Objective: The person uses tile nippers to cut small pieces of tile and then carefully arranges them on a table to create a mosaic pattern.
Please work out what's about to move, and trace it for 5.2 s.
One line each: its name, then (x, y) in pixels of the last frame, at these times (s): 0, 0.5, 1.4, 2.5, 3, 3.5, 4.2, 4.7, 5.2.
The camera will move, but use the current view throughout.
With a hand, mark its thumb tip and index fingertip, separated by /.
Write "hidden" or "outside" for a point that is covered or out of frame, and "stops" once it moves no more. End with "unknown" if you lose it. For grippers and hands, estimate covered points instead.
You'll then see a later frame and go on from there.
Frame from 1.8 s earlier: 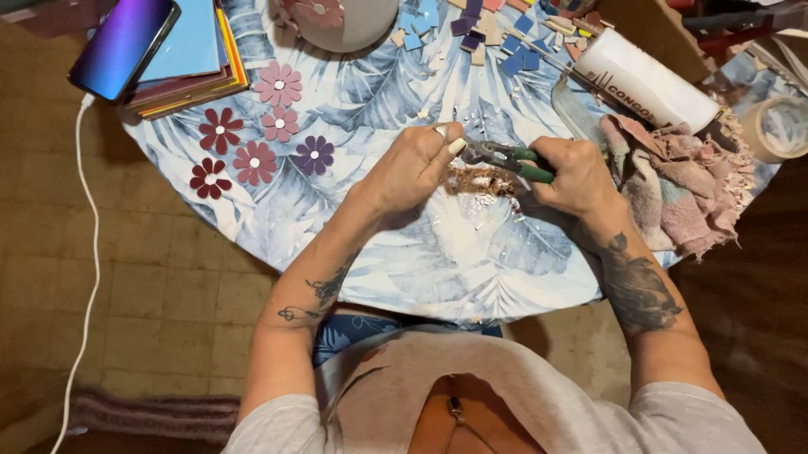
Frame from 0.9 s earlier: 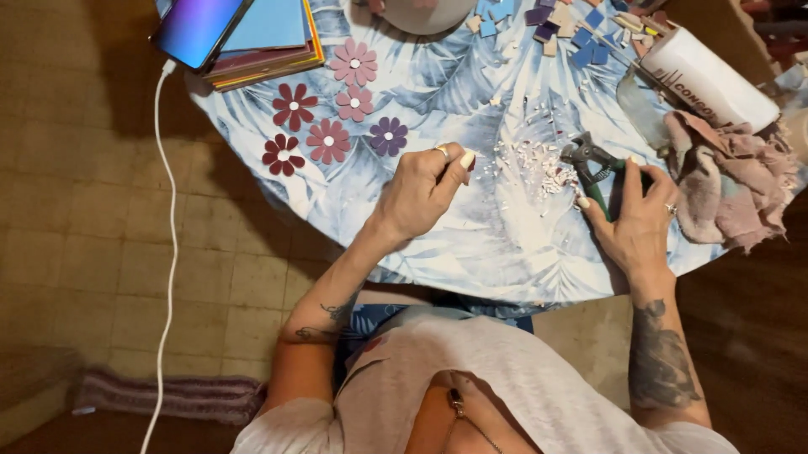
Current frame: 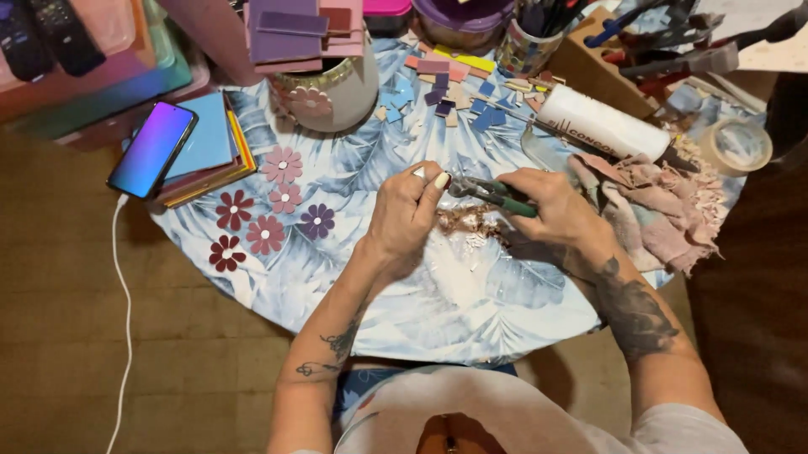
green-handled tile nippers: (492, 193) (490, 198) (492, 201) (491, 203) (493, 203) (492, 204) (493, 205) (512, 193) (534, 193)
left hand: (437, 175)/(437, 198) (452, 180)/(446, 199) (448, 181)/(449, 203) (448, 185)/(448, 204) (448, 185)/(448, 205) (447, 187)/(447, 207) (446, 187)/(448, 208) (443, 187)/(443, 210) (406, 238)/(402, 253)
right hand: (507, 213)/(493, 185) (509, 215)/(498, 186) (510, 216)/(499, 191) (511, 217)/(497, 191) (511, 217)/(496, 192) (512, 218)/(496, 191) (511, 218)/(499, 197) (519, 222)/(528, 171) (450, 240)/(442, 214)

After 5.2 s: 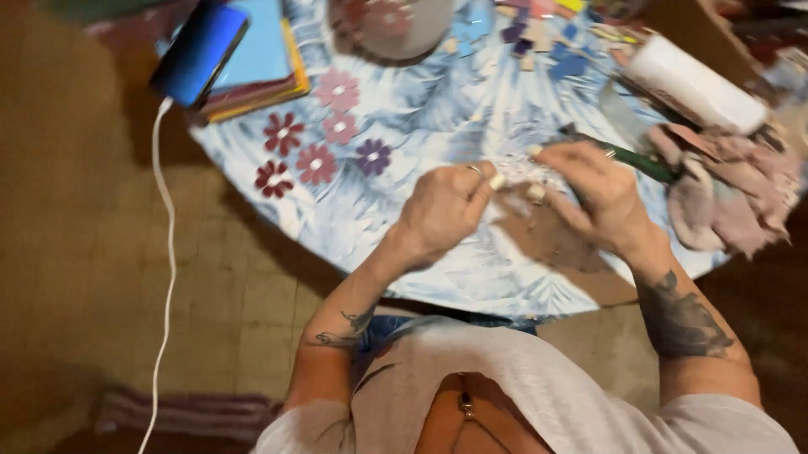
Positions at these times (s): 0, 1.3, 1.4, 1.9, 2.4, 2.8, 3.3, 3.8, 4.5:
dark red petal tile: hidden (328, 196) (320, 196) (285, 175) (285, 174) (282, 173) (290, 177) stops
left hand: (497, 181)/(484, 197) (210, 189)/(211, 186) (204, 191)/(206, 188) (196, 197)/(198, 193) (193, 197)/(193, 193) (193, 199)/(193, 193) (185, 210)/(187, 204) (281, 213)/(279, 214) (439, 241)/(436, 236)
right hand: (537, 190)/(534, 160) (310, 188)/(313, 182) (301, 186)/(306, 179) (263, 169)/(270, 160) (265, 164)/(272, 160) (261, 163)/(267, 159) (319, 115)/(321, 105) (331, 158)/(331, 146) (474, 246)/(472, 237)

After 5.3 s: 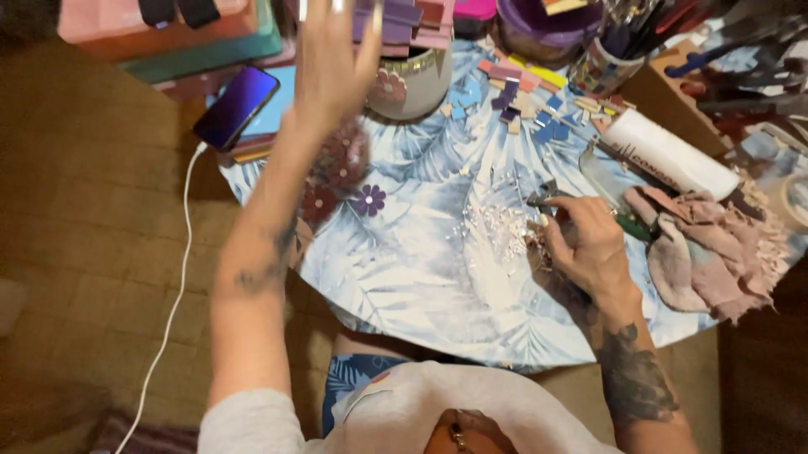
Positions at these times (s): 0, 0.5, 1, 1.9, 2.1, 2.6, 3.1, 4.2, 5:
clear plastic tub of tile scraps: hidden hidden hidden (428, 255) (425, 256) (425, 255) (428, 259) (404, 293) (422, 287)
right hand: (550, 218)/(551, 202) (551, 220)/(554, 207) (567, 221)/(563, 210) (454, 259)/(439, 251) (425, 258)/(412, 258) (424, 265)/(417, 256) (474, 254)/(482, 243) (437, 255)/(417, 252) (432, 322)/(417, 291)

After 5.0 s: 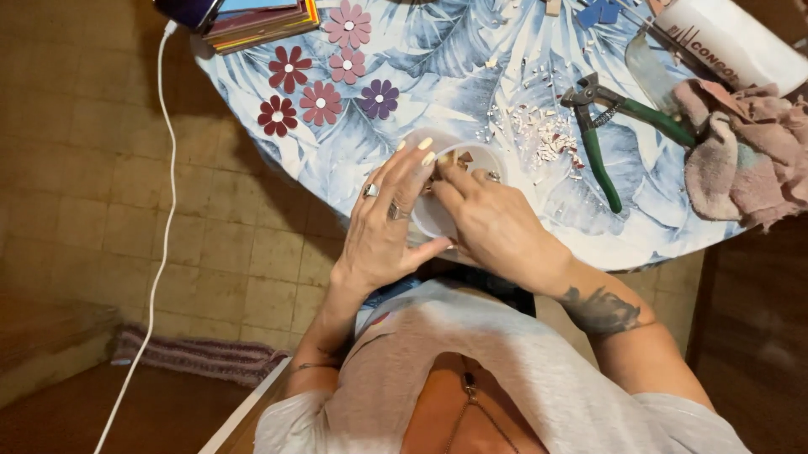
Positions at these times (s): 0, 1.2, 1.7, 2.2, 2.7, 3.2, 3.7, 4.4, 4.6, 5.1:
right hand: (456, 227)/(440, 194) (445, 249)/(428, 218) (442, 243)/(426, 219) (435, 246)/(429, 194) (444, 254)/(434, 211) (434, 213)/(436, 194) (435, 204)/(439, 190) (439, 196)/(440, 188) (434, 195)/(436, 182) (464, 187)/(523, 182)

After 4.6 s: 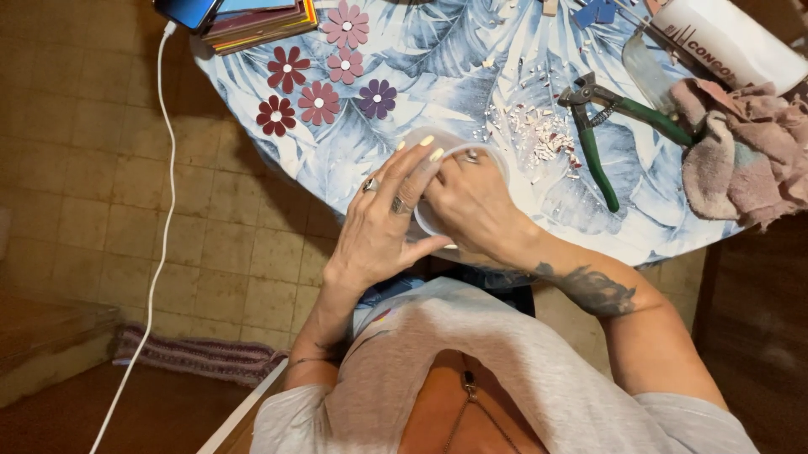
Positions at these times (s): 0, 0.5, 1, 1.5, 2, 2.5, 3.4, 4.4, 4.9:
green-handled tile nippers: (603, 112) (603, 112) (603, 112) (603, 112) (603, 112) (603, 112) (715, 88) (573, 61) (555, 79)
clear plastic tub of tile scraps: (456, 183) (454, 184) (437, 154) hidden hidden hidden hidden hidden hidden
white tile piece: hidden (468, 178) (529, 175) (543, 203) (576, 168) (528, 111) (511, 94) (513, 32) (517, 53)
left hand: (457, 240)/(442, 159) (454, 235)/(431, 147) (420, 185)/(400, 172) outside outside (539, 124)/(555, 105) (451, 44)/(532, 69) (505, 32)/(503, 13) (507, 50)/(513, 35)
right hand: (432, 192)/(435, 180) (461, 184)/(519, 178) (512, 180)/(572, 161) (537, 209)/(576, 184) (570, 173)/(608, 150) (541, 123)/(560, 88) (725, 139)/(720, 151) (591, 93)/(589, 58) (581, 101)/(578, 67)

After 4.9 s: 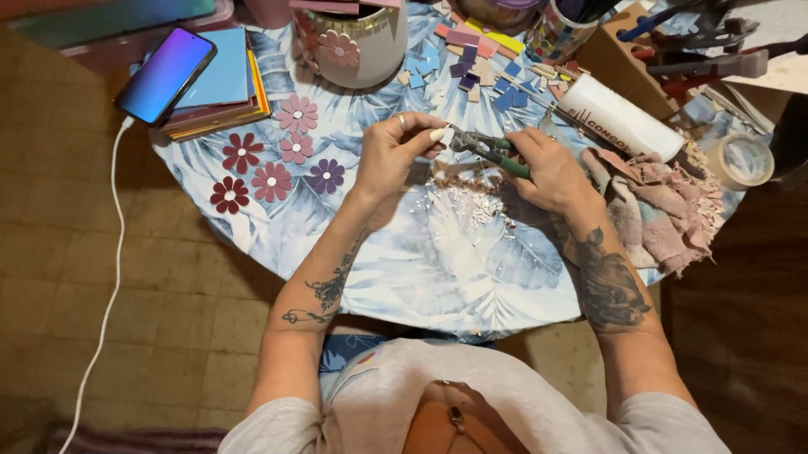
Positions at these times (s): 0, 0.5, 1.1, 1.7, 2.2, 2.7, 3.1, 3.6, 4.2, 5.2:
left hand: (438, 133)/(441, 121) (442, 147)/(447, 139) (442, 144)/(437, 127) (440, 139)/(439, 128) (439, 143)/(440, 130) (445, 143)/(442, 134) stops

